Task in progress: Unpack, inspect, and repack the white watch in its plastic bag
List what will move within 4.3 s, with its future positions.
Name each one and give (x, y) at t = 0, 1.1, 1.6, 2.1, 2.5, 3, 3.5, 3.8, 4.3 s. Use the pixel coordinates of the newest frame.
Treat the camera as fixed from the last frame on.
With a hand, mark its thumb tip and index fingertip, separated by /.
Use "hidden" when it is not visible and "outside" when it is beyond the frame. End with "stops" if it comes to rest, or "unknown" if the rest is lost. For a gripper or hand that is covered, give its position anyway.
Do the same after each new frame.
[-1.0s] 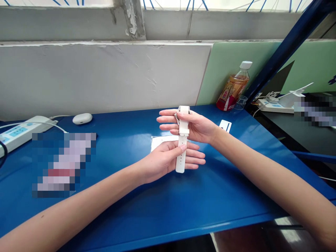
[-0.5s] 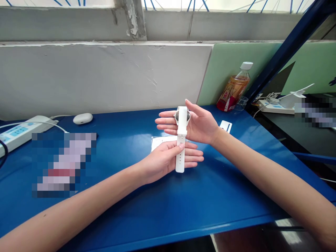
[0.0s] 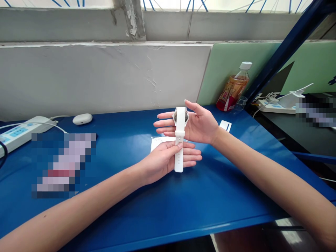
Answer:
white wristwatch: (180, 132) (177, 133) (179, 134) (179, 133) (166, 124) (177, 140) (186, 136) (190, 133) (186, 139)
clear plastic bag with white label: (162, 142) (162, 142) (162, 142) (162, 142) (162, 142) (177, 150) (173, 147) stops
left hand: (185, 143)/(197, 147) (192, 143)/(193, 143) (193, 141)/(195, 150) (192, 140)/(192, 149) (164, 131)/(167, 132) (171, 142)/(175, 133) (179, 157)/(176, 138) (178, 152)/(175, 137) (178, 153)/(174, 136)
right hand: (183, 102)/(159, 117) (166, 115)/(161, 126) (191, 89)/(157, 112) (188, 89)/(157, 115) (186, 119)/(177, 117) (183, 140)/(179, 136) (195, 131)/(190, 129) (199, 129)/(194, 127) (191, 136)/(189, 135)

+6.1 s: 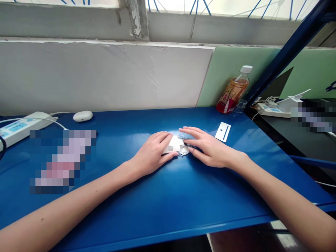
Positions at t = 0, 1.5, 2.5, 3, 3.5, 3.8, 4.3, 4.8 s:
clear plastic bag with white label: (173, 145) (175, 145) (179, 146) (177, 142) (185, 151) (183, 152) stops
left hand: (179, 154)/(175, 139) (177, 156)/(176, 137) (178, 156)/(181, 140) (170, 155)/(179, 132) (181, 170)/(183, 132) (176, 167)/(180, 133) (178, 166)/(176, 136) (181, 169)/(175, 135)
right hand: (189, 150)/(181, 146) (182, 156)/(176, 140) (191, 140)/(181, 136) (193, 138)/(189, 136) (188, 132)/(187, 133) (188, 140)/(183, 130) (187, 167)/(181, 133) (187, 168)/(181, 134)

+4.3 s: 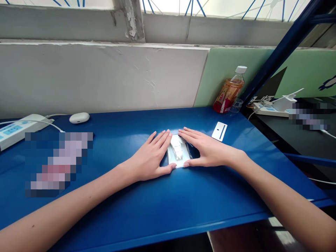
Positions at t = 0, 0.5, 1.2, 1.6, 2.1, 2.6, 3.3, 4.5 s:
clear plastic bag with white label: (178, 151) (178, 151) (177, 151) (177, 150) (178, 151) (178, 151) (175, 149) (174, 146)
left hand: (175, 166)/(173, 136) (178, 169)/(172, 136) (175, 168)/(170, 134) (176, 168)/(170, 134) (175, 168)/(171, 134) (175, 168)/(170, 133) (167, 155)/(170, 133) (174, 159)/(165, 137)
right hand: (184, 167)/(178, 134) (184, 168)/(178, 134) (185, 170)/(179, 132) (186, 168)/(180, 131) (186, 169)/(181, 131) (186, 169)/(180, 131) (185, 146)/(187, 143) (188, 158)/(183, 134)

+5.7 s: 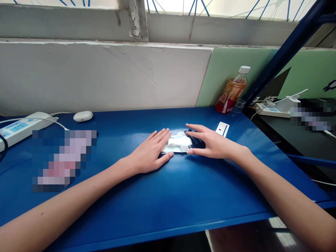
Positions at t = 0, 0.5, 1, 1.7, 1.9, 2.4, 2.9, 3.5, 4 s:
left hand: (174, 154)/(173, 134) (173, 151)/(167, 132) (172, 147)/(170, 135) (175, 155)/(175, 136) (175, 155)/(174, 138) (173, 160)/(169, 134) (173, 157)/(167, 130) (178, 159)/(177, 137) (176, 154)/(174, 135)
right hand: (188, 154)/(185, 134) (187, 157)/(184, 132) (189, 145)/(182, 139) (188, 138)/(184, 134) (187, 151)/(181, 133) (188, 158)/(183, 134) (189, 157)/(183, 134) (184, 159)/(180, 137) (183, 156)/(181, 138)

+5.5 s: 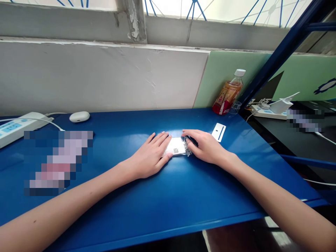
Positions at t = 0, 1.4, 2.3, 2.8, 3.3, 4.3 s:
white wristwatch: hidden (185, 145) (190, 145) (195, 139) (197, 130) (187, 140)
clear plastic bag with white label: (175, 146) (173, 148) (173, 147) (174, 148) (175, 150) (165, 142)
left hand: (173, 154)/(173, 139) (175, 157)/(172, 139) (175, 157)/(172, 139) (174, 157)/(171, 141) (175, 159)/(173, 138) (176, 148)/(181, 137)
right hand: (188, 141)/(182, 136) (186, 150)/(181, 146) (186, 152)/(182, 144) (194, 144)/(190, 139) (201, 131)/(195, 128) (184, 146)/(185, 138)

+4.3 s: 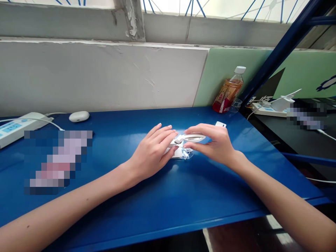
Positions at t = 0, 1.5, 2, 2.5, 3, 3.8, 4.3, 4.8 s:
white wristwatch: (186, 139) (173, 132) (173, 133) (173, 132) (174, 129) (174, 128) (174, 123) (169, 125)
left hand: (176, 147)/(180, 135) (179, 139)/(191, 148) (178, 137)/(191, 150) (180, 138)/(191, 150) (181, 137)/(193, 150) (179, 139)/(192, 149) (180, 132)/(190, 143) (174, 133)/(185, 142)
right hand: (184, 145)/(184, 137) (171, 109)/(154, 118) (174, 110)/(156, 120) (173, 110)/(156, 113) (173, 111)/(156, 114) (177, 104)/(154, 111) (180, 104)/(159, 110) (178, 105)/(155, 111)

